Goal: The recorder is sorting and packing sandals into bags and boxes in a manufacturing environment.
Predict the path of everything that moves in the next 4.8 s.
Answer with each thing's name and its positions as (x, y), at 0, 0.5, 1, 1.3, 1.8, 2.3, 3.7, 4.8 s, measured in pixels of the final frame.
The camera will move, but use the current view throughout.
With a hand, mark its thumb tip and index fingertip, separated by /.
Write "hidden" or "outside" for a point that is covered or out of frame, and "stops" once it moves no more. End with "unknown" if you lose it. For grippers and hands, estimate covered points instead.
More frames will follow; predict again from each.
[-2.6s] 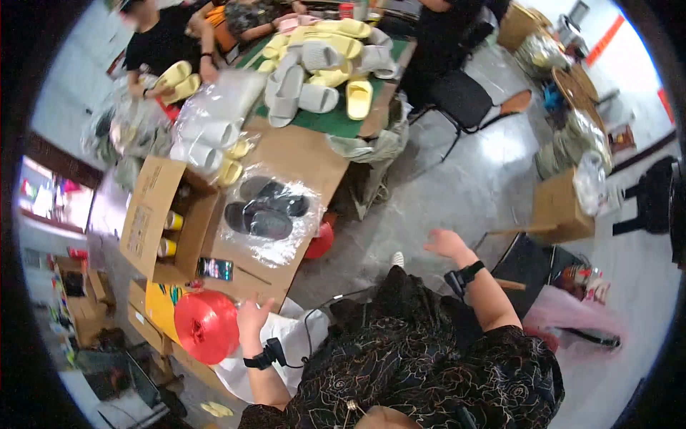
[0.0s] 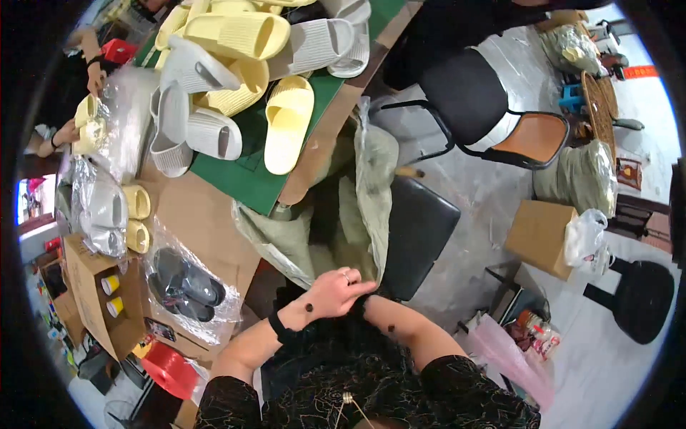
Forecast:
green woven sack: (327, 220) (310, 236) (318, 230) (330, 229) (356, 228) (360, 223) (358, 211) (337, 215)
black padded chair without backrest: (416, 236) (437, 239) stops
left hand: (356, 295)/(372, 285) (327, 318)/(334, 304) (328, 319)/(328, 302) (343, 314)/(339, 299) (368, 322)/(372, 312) (370, 315)/(369, 309) (373, 307)/(381, 296) (305, 307)/(304, 306)
right hand: (331, 281)/(330, 272) (353, 178)/(362, 171) (370, 174)/(364, 170) (394, 147)/(387, 143) (419, 169)/(414, 168) (411, 146)/(414, 143) (379, 275)/(370, 274) (378, 254)/(363, 256)

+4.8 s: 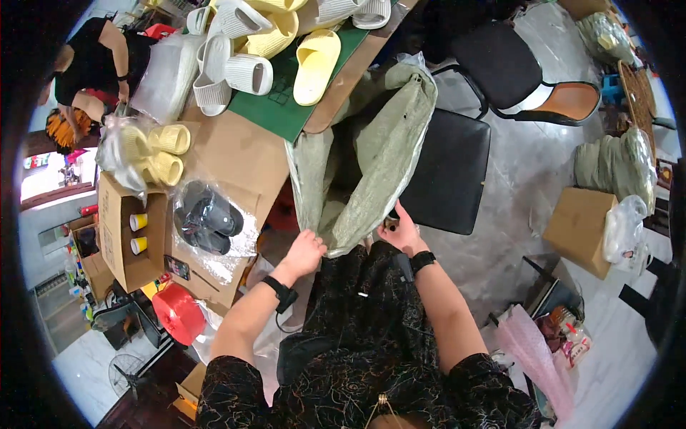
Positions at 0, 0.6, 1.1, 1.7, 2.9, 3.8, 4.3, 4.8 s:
green woven sack: (359, 161) (354, 161) (359, 166) (370, 162) (375, 164) (369, 158) (371, 153) (373, 153)
left hand: (318, 252)/(318, 251) (354, 259)/(357, 242) (369, 257)/(375, 244) (386, 270)/(394, 261) (389, 261)/(398, 242) (385, 250)/(392, 235) (385, 250)/(391, 243) (383, 245)/(387, 238)
right hand: (398, 201)/(385, 205) (396, 212)/(387, 213) (416, 216)/(418, 209) (404, 226)/(402, 220) (409, 227)/(408, 224) (401, 232)/(399, 226) (400, 236)/(397, 226) (400, 229)/(401, 218)

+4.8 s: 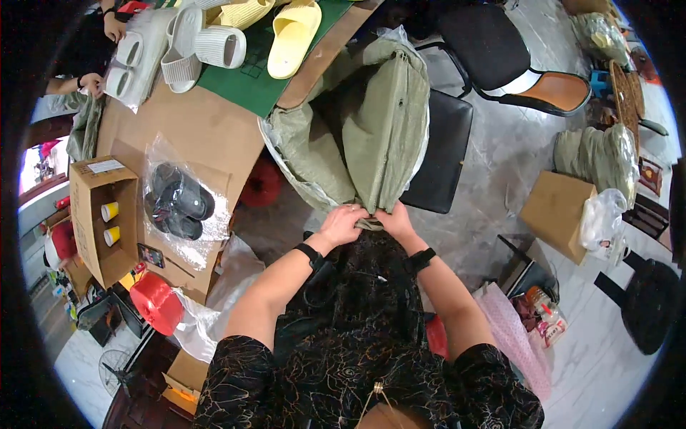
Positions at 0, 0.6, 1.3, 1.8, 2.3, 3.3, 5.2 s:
green woven sack: (350, 131) (351, 131) (348, 121) (363, 120) (403, 133) (486, 86) (486, 86)
left hand: (359, 224)/(363, 217) (357, 213)/(353, 206) (331, 196)/(333, 173) (366, 214)/(373, 195) (422, 178)/(414, 151) (630, 109)/(624, 95) outside
right hand: (376, 207)/(378, 196) (377, 214)/(378, 203) (377, 180)/(377, 183) (447, 222)/(448, 219) (516, 240)/(514, 239) (608, 149)/(604, 147) unknown

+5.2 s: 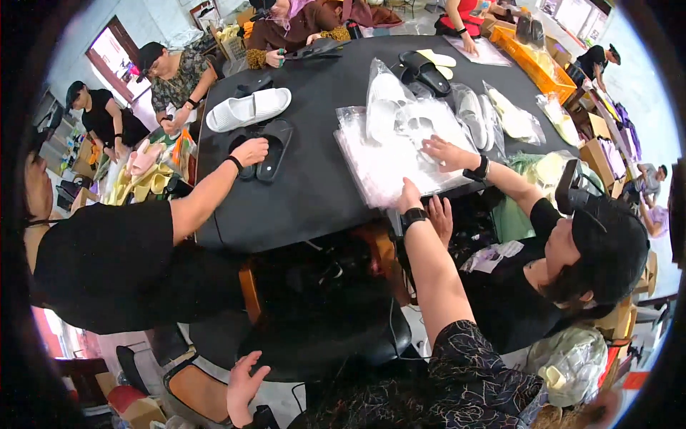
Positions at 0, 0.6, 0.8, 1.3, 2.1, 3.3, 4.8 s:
stack of clear plastic bags: (391, 159) (424, 145) (411, 147) (382, 190) (368, 223) outside (108, 372)
left hand: (270, 369)/(261, 353) (275, 354)/(265, 339) (278, 358)/(268, 344) (367, 251)/(359, 225) (307, 259)/(321, 265) outside (101, 388)/(102, 385)
right hand: (412, 175)/(405, 180) (420, 160)/(412, 165) (422, 174)/(422, 180) (398, 227)/(395, 226) (417, 234)/(405, 231) outside (103, 365)/(105, 362)

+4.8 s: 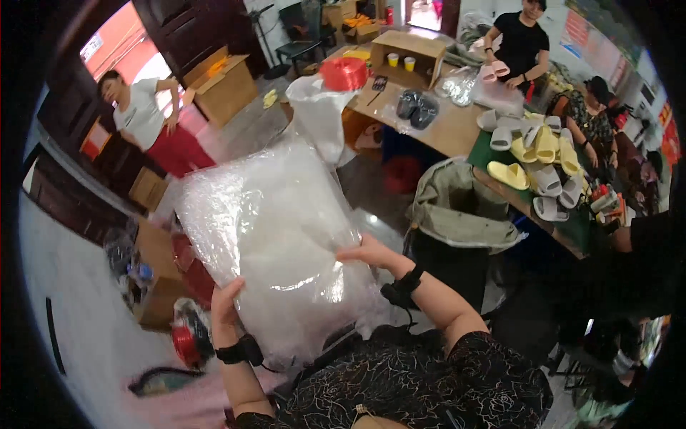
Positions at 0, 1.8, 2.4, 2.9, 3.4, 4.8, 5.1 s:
stack of clear plastic bags: (279, 252) (371, 48) (428, 76) (417, 120) (412, 120) (413, 115) (413, 115)
bagged pair of black sandals: (417, 108) (417, 108) (476, 139) (487, 129) (424, 98) stops
chair with black seat and red backrest: (196, 270) hidden hidden hidden hidden (250, 270) (267, 265)
left hand: (238, 277)/(240, 267) (342, 40)/(343, 42) (398, 60)/(403, 63) (398, 103)/(398, 107) (395, 105)/(393, 100) (393, 103)/(404, 94) (391, 102)/(402, 96)
right hand: (338, 256)/(338, 249) (417, 114)/(422, 118) (462, 147)/(461, 153) (487, 137)/(484, 142) (419, 105)/(425, 109) (301, 219)/(300, 222) (309, 220)/(309, 224)

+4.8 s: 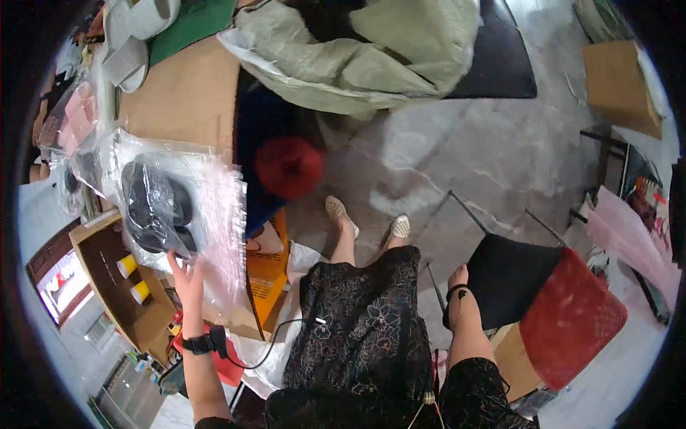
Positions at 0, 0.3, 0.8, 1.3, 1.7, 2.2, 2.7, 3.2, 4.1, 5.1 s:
bagged pair of black sandals: (156, 209) (162, 211) (173, 212) (165, 215) (161, 203) (154, 213) (160, 215) (162, 205) stops
chair with black seat and red backrest: (531, 292) (518, 278) (486, 232) (492, 212) (462, 225) hidden hidden hidden hidden hidden
left hand: (198, 261)/(171, 249) (199, 268)/(176, 253) (201, 280)/(184, 260) (202, 280)/(185, 259) (202, 276)/(183, 256) (195, 269)/(178, 254) (198, 264)/(181, 251) (201, 251)/(180, 238) (197, 280)/(175, 273) outside
right hand: (445, 271)/(447, 268) (446, 261)/(448, 257) (374, 224)/(372, 214) (379, 160)/(383, 151) (393, 154)/(399, 146) (414, 126)/(417, 119) (378, 119)/(382, 115) (303, 116)/(300, 102) (340, 98)/(345, 101) (416, 94)/(422, 95)

